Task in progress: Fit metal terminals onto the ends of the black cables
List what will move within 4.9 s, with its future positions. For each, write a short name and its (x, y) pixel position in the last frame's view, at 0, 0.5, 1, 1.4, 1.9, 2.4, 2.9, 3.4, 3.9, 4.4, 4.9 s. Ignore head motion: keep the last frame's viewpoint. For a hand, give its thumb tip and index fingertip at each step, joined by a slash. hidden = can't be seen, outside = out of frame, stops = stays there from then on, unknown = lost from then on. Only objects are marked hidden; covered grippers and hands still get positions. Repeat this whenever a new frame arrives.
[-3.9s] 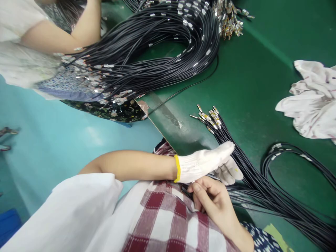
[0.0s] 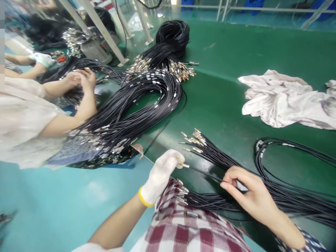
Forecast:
black cable with metal terminal: (204, 173) (180, 183) (182, 185) (184, 188) (184, 193) (187, 195) (186, 200) stops
left hand: (175, 158)/(180, 165) (172, 173)/(177, 177) (181, 184)/(181, 186) (175, 185)/(174, 196) (179, 192)/(173, 205) (183, 189)/(182, 201) (189, 151)/(212, 177) (196, 152)/(216, 179) (196, 153)/(217, 181) (197, 153)/(215, 180) (199, 153)/(216, 180)
right hand: (223, 181)/(228, 186) (183, 184)/(186, 193) (184, 184)/(193, 201) (186, 188)/(191, 204) (185, 193)/(188, 210) (186, 196)/(190, 213) (185, 200)/(191, 218) (185, 200)/(192, 218) (184, 200)/(192, 217) (186, 200)/(189, 216) (187, 202)/(193, 218)

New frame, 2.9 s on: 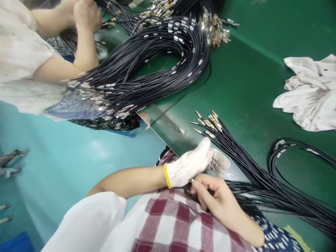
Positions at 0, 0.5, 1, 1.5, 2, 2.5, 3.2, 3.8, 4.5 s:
left hand: (207, 134)/(225, 166) (212, 137)/(227, 169) (212, 138)/(227, 170) (213, 138)/(225, 169) (216, 139)/(226, 170) (216, 142)/(226, 172) (219, 143)/(224, 172) (212, 140)/(226, 166) (226, 150)/(226, 174)
right hand: (192, 181)/(194, 197) (192, 181)/(195, 198) (191, 181)/(194, 196) (193, 181)/(191, 194) (194, 183)/(195, 198) (193, 184)/(193, 198) (192, 182)/(192, 197) (196, 178)/(191, 190) (193, 180)/(189, 195)

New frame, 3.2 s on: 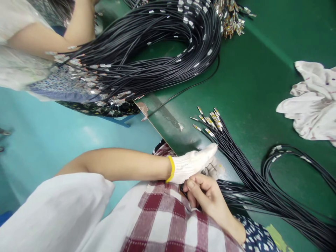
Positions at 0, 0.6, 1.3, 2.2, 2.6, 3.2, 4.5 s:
black cable with metal terminal: hidden hidden hidden (210, 153) (188, 164) (189, 174) (197, 177)
left hand: (220, 143)/(220, 172) (212, 139)/(223, 166) (227, 151)/(223, 174) (185, 141)/(187, 147) (183, 156)/(178, 165) (182, 169)/(179, 175) (198, 171)/(189, 182)
right hand: (187, 180)/(185, 194) (192, 176)/(184, 188) (189, 178)/(183, 192) (227, 168)/(229, 171) (189, 169)/(188, 172) (191, 174)/(189, 187) (197, 179)/(194, 193)

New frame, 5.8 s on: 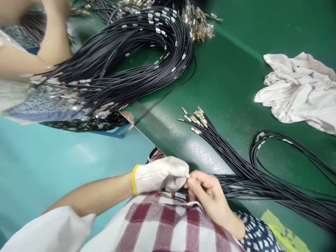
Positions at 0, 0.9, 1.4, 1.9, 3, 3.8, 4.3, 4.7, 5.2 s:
black cable with metal terminal: (188, 176) (191, 166) hidden hidden hidden hidden hidden hidden hidden
black cable with metal terminal: hidden hidden (209, 142) (200, 161) (192, 178) (207, 171) stops
left hand: (190, 172)/(178, 182) (190, 158)/(179, 169) (183, 156)/(182, 164) (187, 153)/(186, 163) (190, 173)/(184, 183) (212, 164)/(200, 175) (210, 166)/(197, 177) (217, 166)/(201, 176) (213, 166)/(198, 178)
right hand: (188, 178)/(187, 193) (188, 172)/(184, 177) (216, 146)/(218, 146) (206, 168)/(206, 164) (193, 177)/(192, 191) (209, 173)/(201, 184) stops

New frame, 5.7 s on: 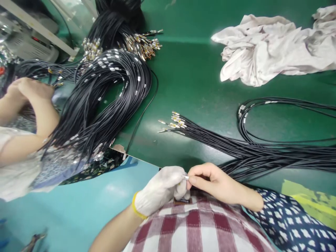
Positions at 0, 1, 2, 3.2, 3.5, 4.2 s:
black cable with metal terminal: hidden hidden (193, 137) (168, 182) (171, 183) (174, 180)
left hand: (184, 172)/(180, 191) (181, 181)/(184, 190) (174, 163)/(178, 170) (162, 177)/(159, 192) (166, 179)/(163, 193) (170, 174)/(170, 189)
right hand: (187, 179)/(189, 192) (187, 185)/(194, 195) (198, 137)/(202, 139) (168, 183)/(177, 196) (171, 185)/(183, 196) (175, 181)/(186, 195)

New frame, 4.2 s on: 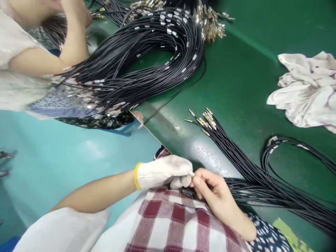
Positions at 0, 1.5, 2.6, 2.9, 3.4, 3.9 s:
black cable with metal terminal: (192, 174) (195, 183) (182, 176) hidden hidden hidden
black cable with metal terminal: hidden hidden hidden (218, 143) (218, 147) (202, 167)
left hand: (194, 168)/(185, 181) (198, 180)/(183, 191) (185, 157)/(181, 166) (189, 161)/(187, 168) (188, 151)/(192, 149) (186, 158)/(183, 168)
right hand: (193, 176)/(197, 194) (195, 185)/(194, 199) (187, 184)/(186, 184) (222, 147)/(226, 148) (231, 154)/(226, 152) (210, 172)/(208, 173)

